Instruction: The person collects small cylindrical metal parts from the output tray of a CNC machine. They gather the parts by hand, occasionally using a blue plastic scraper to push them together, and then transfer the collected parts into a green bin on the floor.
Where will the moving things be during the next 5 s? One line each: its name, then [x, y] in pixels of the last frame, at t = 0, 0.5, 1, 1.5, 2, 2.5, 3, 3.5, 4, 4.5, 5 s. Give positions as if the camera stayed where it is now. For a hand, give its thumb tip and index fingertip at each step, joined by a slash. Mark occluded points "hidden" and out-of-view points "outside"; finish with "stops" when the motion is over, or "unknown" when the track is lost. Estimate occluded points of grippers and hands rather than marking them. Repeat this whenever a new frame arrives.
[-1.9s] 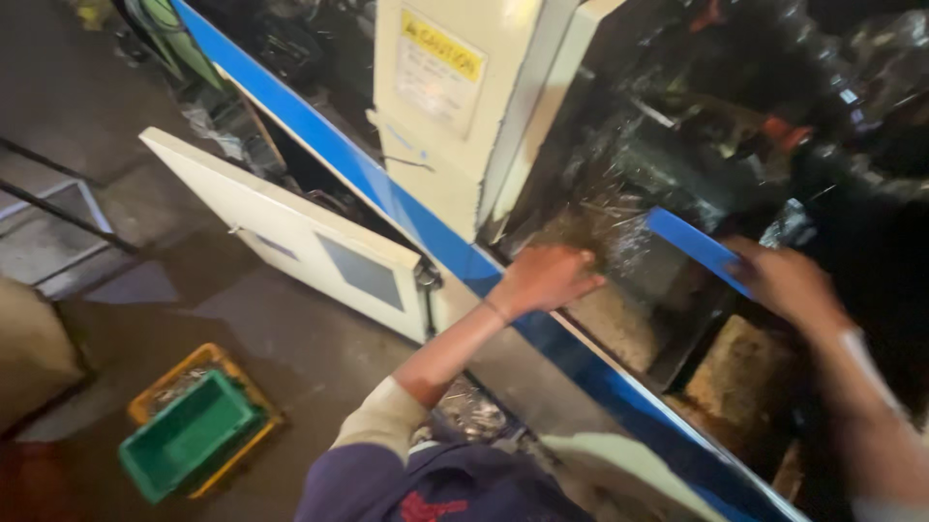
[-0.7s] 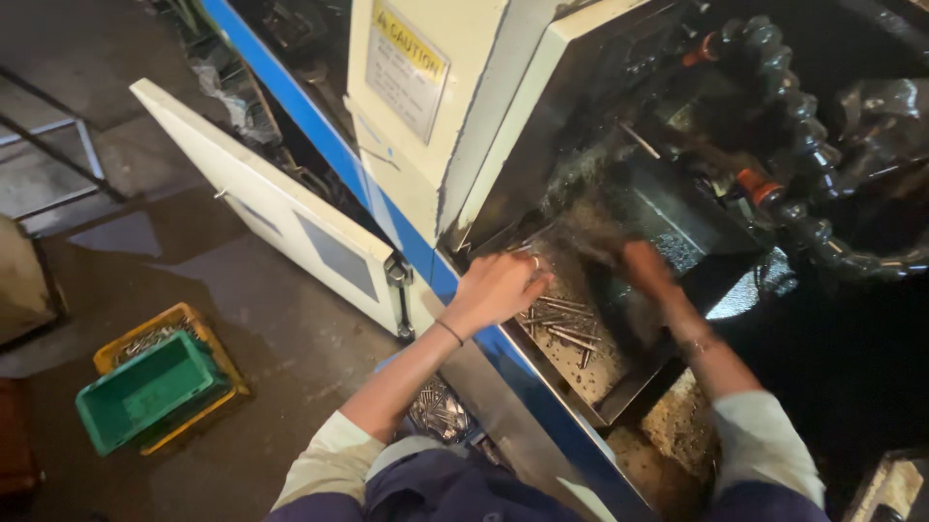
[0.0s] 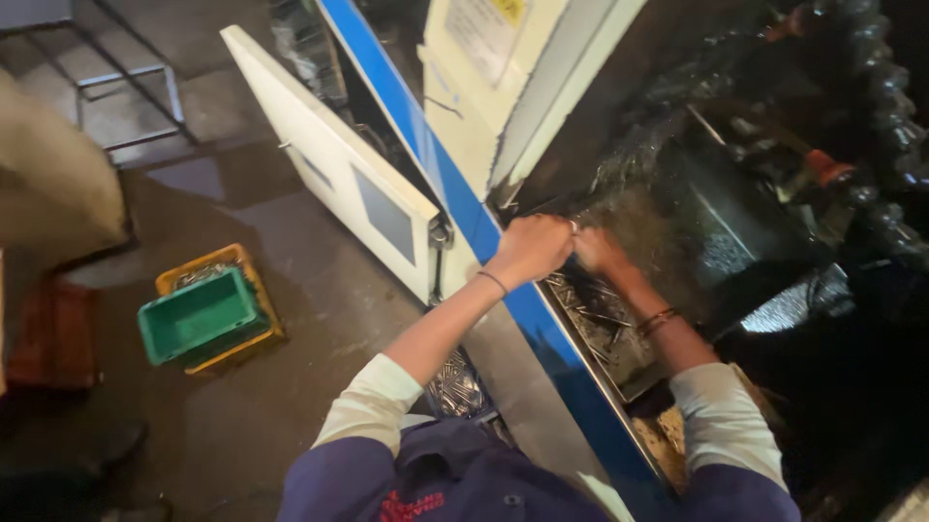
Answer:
blue plastic scraper: [608, 280] [639, 265] [632, 300] outside outside outside outside outside outside hidden hidden
bunch of cylindrical metal pins: [584, 313] [602, 347] [602, 347] [602, 347] [602, 347] [602, 347] [591, 328] [582, 312] [579, 310] [612, 283] [628, 271]
left hand: [570, 245]/[562, 247] [575, 246]/[565, 245] [603, 276]/[604, 259] [579, 294]/[591, 270] [571, 286]/[579, 273] [576, 281]/[582, 265] [579, 285]/[591, 262] [580, 282]/[580, 263] [583, 284]/[594, 262] [600, 269]/[617, 248] [603, 280]/[609, 271]
right hand: [569, 239]/[567, 239] [667, 283]/[655, 262] [655, 317]/[645, 304] outside outside [597, 347]/[577, 300] [580, 332]/[574, 308] [586, 325]/[583, 311] [580, 324]/[592, 306] [598, 292]/[608, 274] [612, 276]/[612, 269]

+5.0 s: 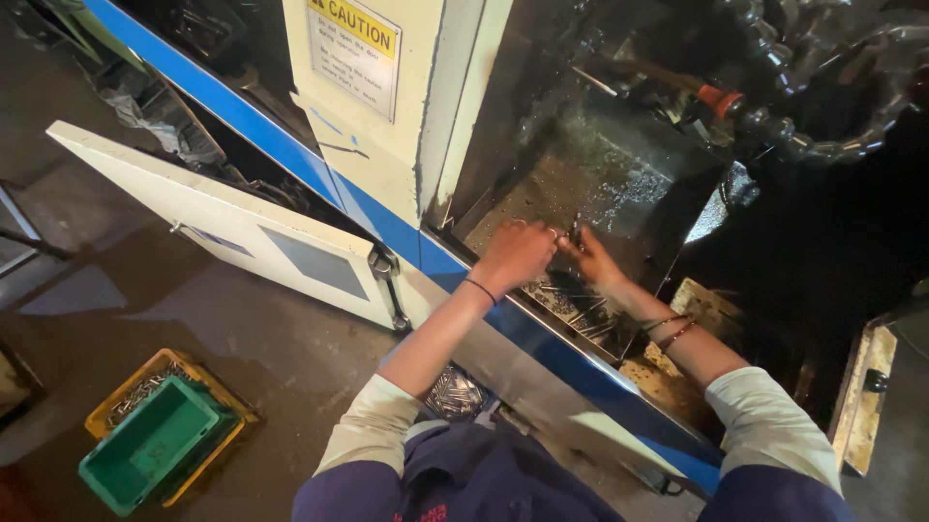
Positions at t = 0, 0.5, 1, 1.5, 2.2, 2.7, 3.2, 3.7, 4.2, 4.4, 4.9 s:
bunch of cylindrical metal pins: [572, 236] [562, 254] [567, 245] [546, 233] [522, 247] [531, 237] stops
left hand: [550, 250]/[552, 239] [545, 263]/[548, 257] [560, 257]/[572, 232] [522, 220]/[543, 228] [504, 225]/[498, 211] [521, 225]/[507, 203] [527, 228]/[514, 203] [525, 225]/[510, 200] stops
right hand: [555, 241]/[552, 233] [545, 250]/[543, 237] [544, 251]/[544, 231] [529, 240]/[531, 228] [576, 288]/[572, 253] [560, 310]/[541, 276] [567, 303]/[557, 286] [565, 305]/[549, 281] [553, 260]/[553, 255] [561, 237]/[559, 236] [561, 248]/[576, 240]

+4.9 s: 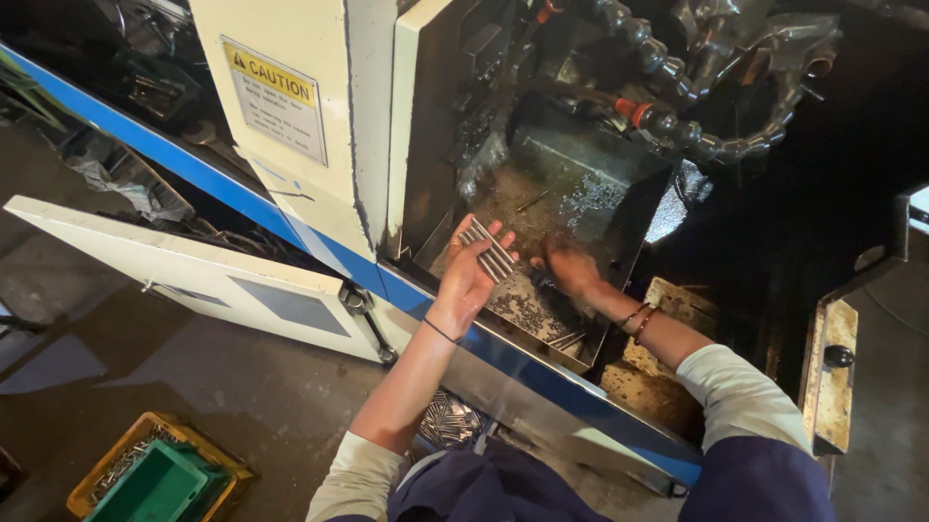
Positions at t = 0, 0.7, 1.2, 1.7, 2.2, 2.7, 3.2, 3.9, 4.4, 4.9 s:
bunch of cylindrical metal pins: [488, 249] [511, 268] [492, 274] [483, 259] stops
left hand: [487, 242]/[471, 215] [482, 212]/[525, 231] [488, 229]/[504, 247] [487, 241]/[475, 229] [487, 247]/[473, 230] [488, 246]/[474, 229] [478, 234]/[477, 230] stops
right hand: [529, 261]/[543, 252] [520, 232]/[508, 218] [495, 289]/[487, 269] [566, 240]/[552, 230] [535, 212]/[529, 203] [533, 233]/[537, 229] [508, 230]/[503, 216] [542, 320]/[544, 318] [538, 300]/[546, 284] [527, 321]/[542, 301]

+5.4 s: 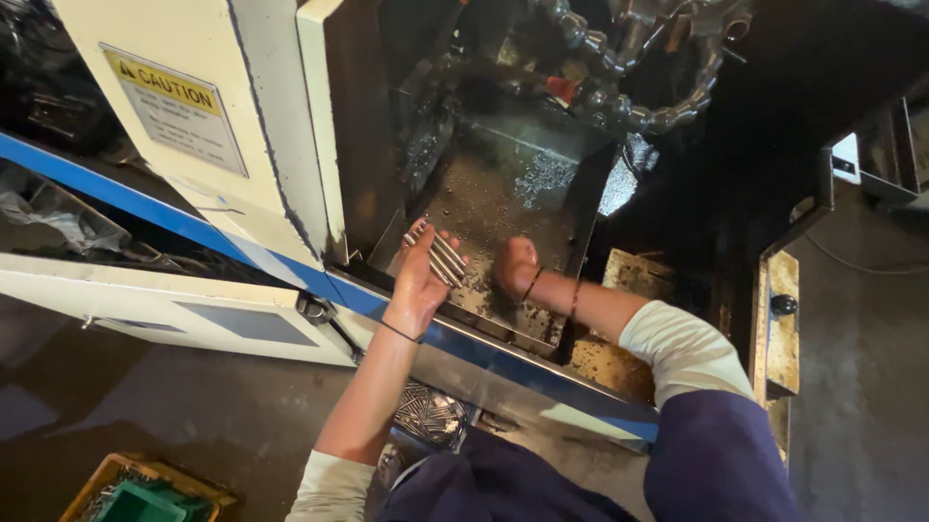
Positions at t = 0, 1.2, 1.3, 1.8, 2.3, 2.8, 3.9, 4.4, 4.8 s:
bunch of cylindrical metal pins: [438, 254] [423, 252] [430, 253] [441, 254] [453, 248] [501, 249] [500, 281] [454, 240] [473, 249]
left hand: [429, 227]/[426, 222] [404, 223]/[412, 223] [407, 227]/[414, 223] [427, 218]/[434, 223] [457, 232]/[434, 209] [531, 250]/[493, 210] [513, 273]/[504, 262] [445, 211]/[451, 215] [439, 210]/[448, 234]
right hand: [518, 294]/[519, 282] [460, 268]/[456, 248] [490, 252]/[489, 239] [561, 211]/[548, 207] [499, 230]/[487, 233] [532, 201]/[489, 200] [574, 330]/[576, 314] stops

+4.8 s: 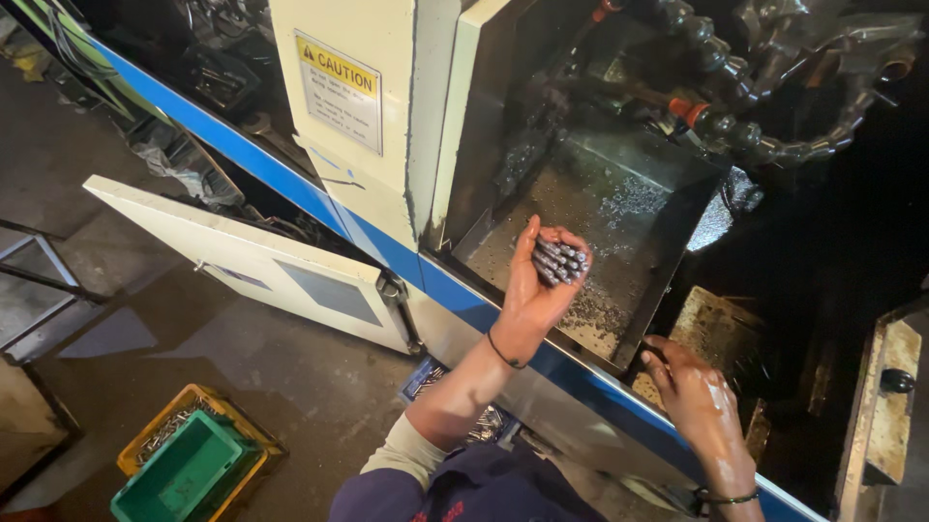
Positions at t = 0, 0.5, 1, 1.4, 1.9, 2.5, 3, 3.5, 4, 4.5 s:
bunch of cylindrical metal pins: [559, 261] [551, 270] [501, 270] [486, 274] [459, 275] [410, 368] hidden hidden hidden hidden
left hand: [532, 218]/[538, 242] [523, 224]/[530, 248] [476, 227]/[485, 250] [449, 230]/[459, 255] [440, 241]/[448, 250] [402, 336]/[403, 342] [404, 343]/[400, 349] [574, 230]/[575, 205] [565, 296]/[579, 254] [563, 287]/[566, 273]
right hand: [644, 356]/[650, 338] [646, 353]/[652, 336] [646, 355]/[652, 338] [646, 354]/[651, 334] [647, 351]/[652, 335] [643, 352]/[648, 334] [645, 353]/[648, 335] [632, 344]/[641, 318] [593, 317]/[599, 297] [594, 323]/[597, 295]

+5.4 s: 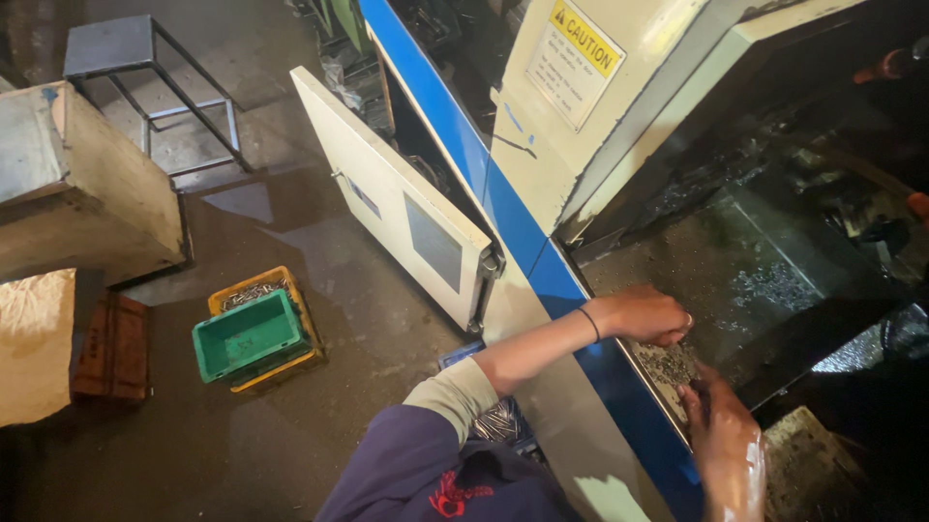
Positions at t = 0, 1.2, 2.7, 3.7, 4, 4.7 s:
left hand: [670, 337]/[667, 334] [663, 342]/[664, 338] [666, 353]/[682, 337] [660, 343]/[675, 326] [653, 329]/[670, 313] [651, 347]/[670, 340]
right hand: [684, 393]/[704, 367] [681, 394]/[702, 370] [679, 394]/[702, 374] [686, 389]/[693, 373] [686, 392]/[684, 371] [794, 433]/[815, 438]

